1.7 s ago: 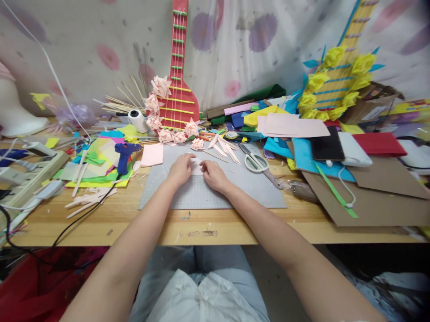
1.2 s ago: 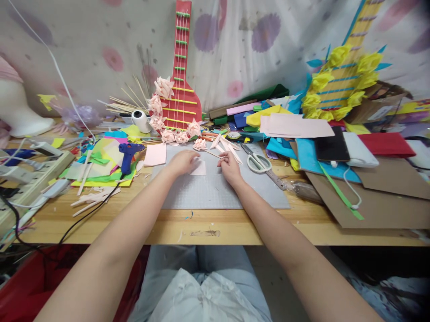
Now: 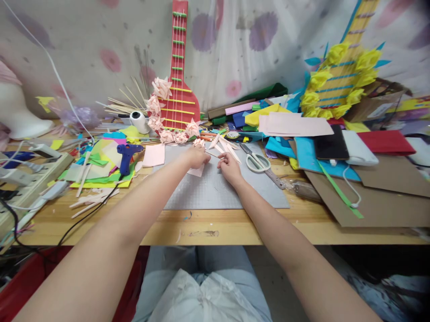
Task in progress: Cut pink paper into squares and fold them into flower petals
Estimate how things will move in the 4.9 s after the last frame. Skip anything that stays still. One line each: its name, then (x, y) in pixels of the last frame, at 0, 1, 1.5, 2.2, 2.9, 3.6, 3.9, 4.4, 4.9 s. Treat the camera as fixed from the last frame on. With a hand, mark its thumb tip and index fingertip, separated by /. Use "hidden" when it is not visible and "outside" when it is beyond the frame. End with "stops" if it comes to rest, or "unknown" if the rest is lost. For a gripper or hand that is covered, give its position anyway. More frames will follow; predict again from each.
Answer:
pink paper square: (197, 170) (202, 162) stops
left hand: (201, 162)/(206, 165) (201, 158)/(203, 153) (194, 161)/(196, 156) (197, 173)/(197, 173) (200, 170)/(197, 173) (203, 170)/(201, 170) (197, 171)/(201, 171) (190, 171)/(196, 164) (196, 172)/(201, 171)
right hand: (224, 165)/(218, 158) (215, 171)/(204, 162) (206, 174)/(203, 171) (206, 170)/(208, 171) (206, 168)/(210, 171) (206, 169)/(208, 166) (215, 169)/(210, 165) (215, 169)/(210, 167) (214, 170)/(208, 169)

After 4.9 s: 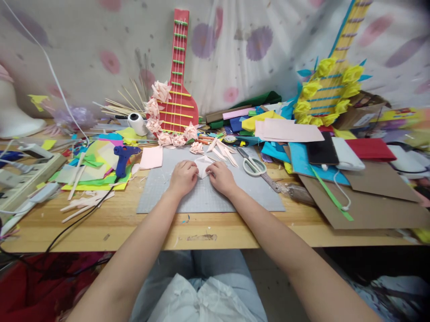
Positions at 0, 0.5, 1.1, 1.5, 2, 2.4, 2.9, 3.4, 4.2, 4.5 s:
left hand: (194, 175)/(199, 174) (195, 175)/(204, 166) (197, 172)/(199, 152) (198, 172)/(199, 152) (198, 172)/(200, 156) (197, 172)/(201, 166) (200, 175)/(200, 172) (191, 172)/(198, 171) (183, 169)/(195, 159) (187, 164)/(199, 158)
right hand: (211, 174)/(205, 172) (206, 175)/(204, 175) (207, 175)/(204, 169) (207, 175)/(205, 167) (204, 175)/(203, 168) (204, 176)/(203, 171) (204, 176)/(203, 172) (205, 178)/(202, 173) (212, 171)/(210, 167) (214, 169)/(214, 165)

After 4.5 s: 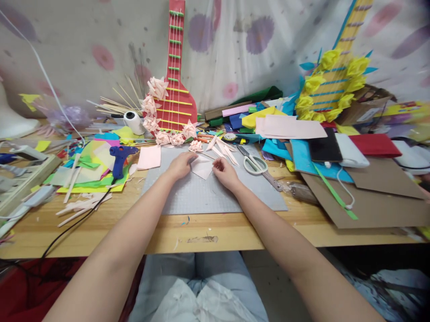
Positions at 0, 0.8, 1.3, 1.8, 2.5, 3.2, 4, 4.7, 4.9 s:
pink paper square: (202, 167) (204, 172) (205, 178) (209, 177) (199, 163) (198, 170) (197, 168) stops
left hand: (187, 164)/(199, 157) (203, 163)/(201, 160) (199, 166)/(203, 164) (201, 173)/(202, 171) (194, 163)/(191, 162) (187, 180)/(194, 171) (191, 171)/(190, 168) (191, 171)/(190, 163) (191, 171)/(190, 164)
right hand: (214, 168)/(214, 164) (215, 168)/(214, 163) (215, 168)/(214, 163) (216, 167)/(216, 163) (211, 171)/(208, 165) (211, 173)/(208, 173) (206, 171)/(206, 167) stops

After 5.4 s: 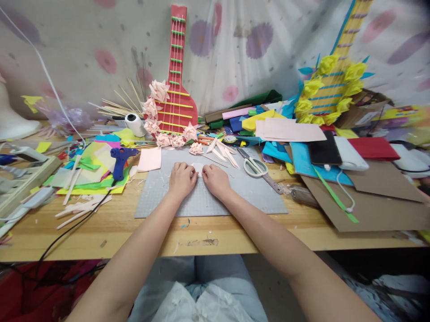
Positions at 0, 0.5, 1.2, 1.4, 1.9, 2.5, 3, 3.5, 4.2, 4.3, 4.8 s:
left hand: (197, 173)/(195, 173) (187, 175)/(194, 174) (192, 164)/(194, 160) (198, 165)/(199, 161) (213, 165)/(209, 162) (200, 160)/(201, 161) (192, 177)/(193, 168) (191, 178)/(196, 175) (196, 171)/(195, 167) (197, 171)/(195, 166) (195, 172)/(192, 167)
right hand: (203, 173)/(204, 172) (207, 176)/(204, 172) (216, 172)/(214, 163) (220, 170)/(220, 161) (222, 169)/(223, 160) (214, 170)/(216, 161) (212, 172)/(208, 173) (208, 175)/(208, 174) (208, 172)/(206, 168) stops

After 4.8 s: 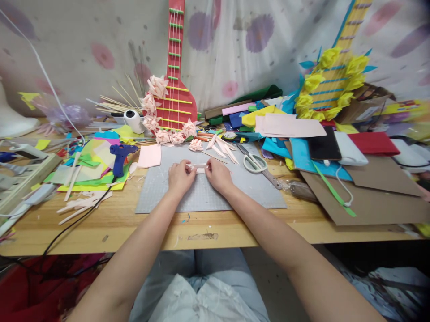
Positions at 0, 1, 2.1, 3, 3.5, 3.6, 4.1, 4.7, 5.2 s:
left hand: (194, 168)/(192, 164) (194, 170)/(197, 170) (194, 172)/(193, 163) (197, 162)/(193, 160) unknown

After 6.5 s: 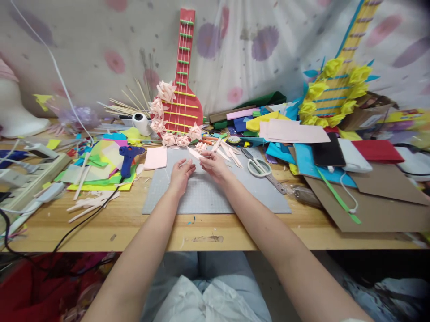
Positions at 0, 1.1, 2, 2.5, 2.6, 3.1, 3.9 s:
pink paper square: (196, 155) (190, 165) (186, 162) (183, 162) (184, 162) stops
right hand: (199, 160)/(203, 155) (192, 170)/(197, 169) (193, 166)/(193, 170) (194, 166)/(195, 171) (194, 166)/(198, 172) (195, 166)/(198, 170) (197, 167)/(199, 170)

